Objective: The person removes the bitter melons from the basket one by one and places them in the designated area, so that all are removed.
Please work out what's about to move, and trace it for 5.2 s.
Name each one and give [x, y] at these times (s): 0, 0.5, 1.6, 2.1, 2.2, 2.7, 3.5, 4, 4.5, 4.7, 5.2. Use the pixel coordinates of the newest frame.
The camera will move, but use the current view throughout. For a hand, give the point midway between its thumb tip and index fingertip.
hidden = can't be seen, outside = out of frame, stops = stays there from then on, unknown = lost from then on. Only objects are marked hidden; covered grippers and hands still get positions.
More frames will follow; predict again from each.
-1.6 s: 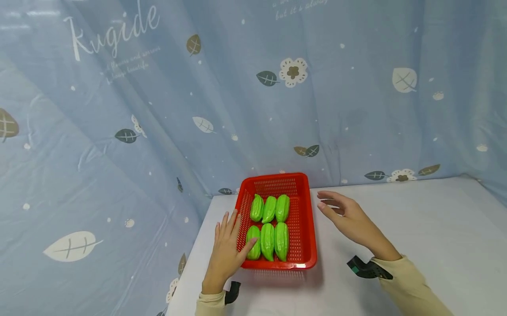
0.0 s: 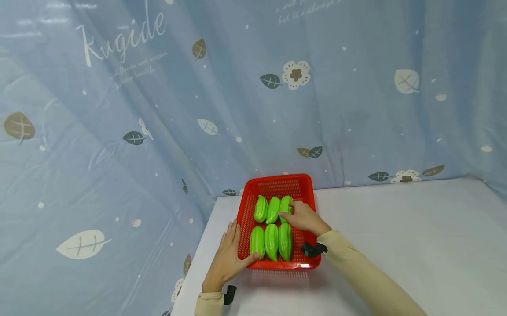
green bitter melon: [285, 241] [285, 241] [284, 241] [284, 241] [284, 241] [283, 240] [283, 235] [282, 232] [279, 228] [278, 225] [286, 216]
right hand: [282, 213] [282, 226] [284, 235] [283, 236] [283, 235] [282, 230] [281, 224] [282, 222] [281, 216] [280, 213] [288, 206]

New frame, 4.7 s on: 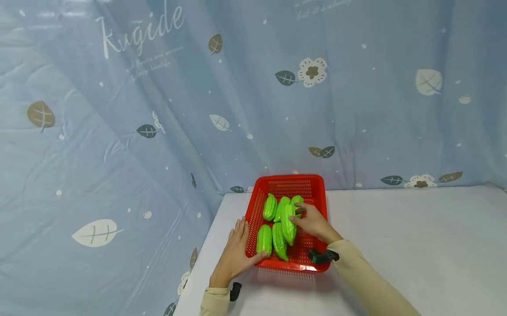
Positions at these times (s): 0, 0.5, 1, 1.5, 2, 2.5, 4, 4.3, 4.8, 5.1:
green bitter melon: [288, 224] [299, 214] [311, 216] [326, 211] [342, 214] [346, 215] [344, 230] stops
right hand: [290, 213] [299, 206] [311, 204] [326, 201] [342, 205] [348, 207] [346, 224] stops

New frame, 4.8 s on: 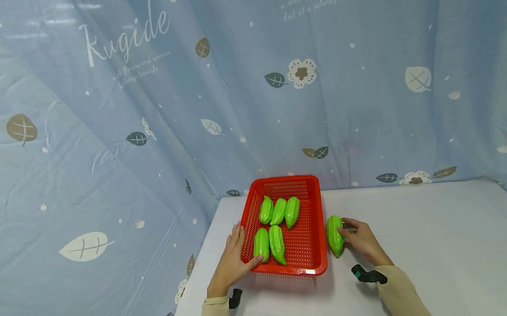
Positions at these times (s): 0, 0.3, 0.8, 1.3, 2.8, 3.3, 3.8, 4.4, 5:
green bitter melon: [335, 235] [335, 236] [322, 240] stops
right hand: [340, 226] [341, 226] [346, 221] [350, 213] [290, 207] [278, 214] [276, 221] [276, 232] [276, 239]

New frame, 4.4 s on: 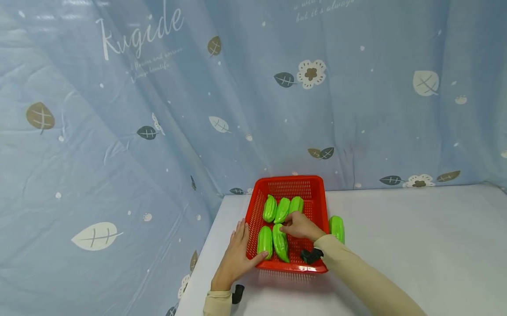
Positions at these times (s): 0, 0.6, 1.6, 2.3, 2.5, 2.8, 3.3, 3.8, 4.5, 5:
green bitter melon: [280, 242] [280, 242] [280, 242] [283, 236] [282, 234] [285, 230] [293, 221] [305, 212] [330, 207] [345, 210]
right hand: [281, 230] [280, 237] [278, 240] [281, 228] [281, 225] [284, 221] [293, 211] [308, 201] [335, 195] [352, 200]

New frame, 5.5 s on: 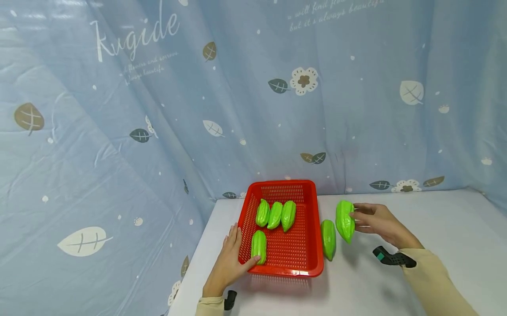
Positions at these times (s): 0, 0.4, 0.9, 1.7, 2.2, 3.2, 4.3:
green bitter melon: [345, 220] [347, 230] [349, 239] [347, 241] [345, 241] [344, 242] [346, 238]
right hand: [353, 211] [355, 221] [356, 229] [353, 232] [351, 232] [350, 231] [337, 198]

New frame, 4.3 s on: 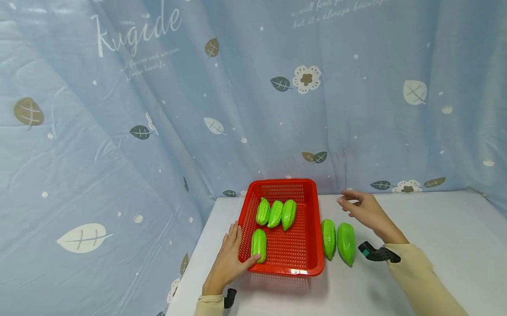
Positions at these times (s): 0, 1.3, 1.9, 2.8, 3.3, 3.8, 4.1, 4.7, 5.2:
right hand: [338, 198] [281, 212] [271, 222] [266, 244] [261, 248] [260, 248] [260, 248] [259, 244] [261, 235]

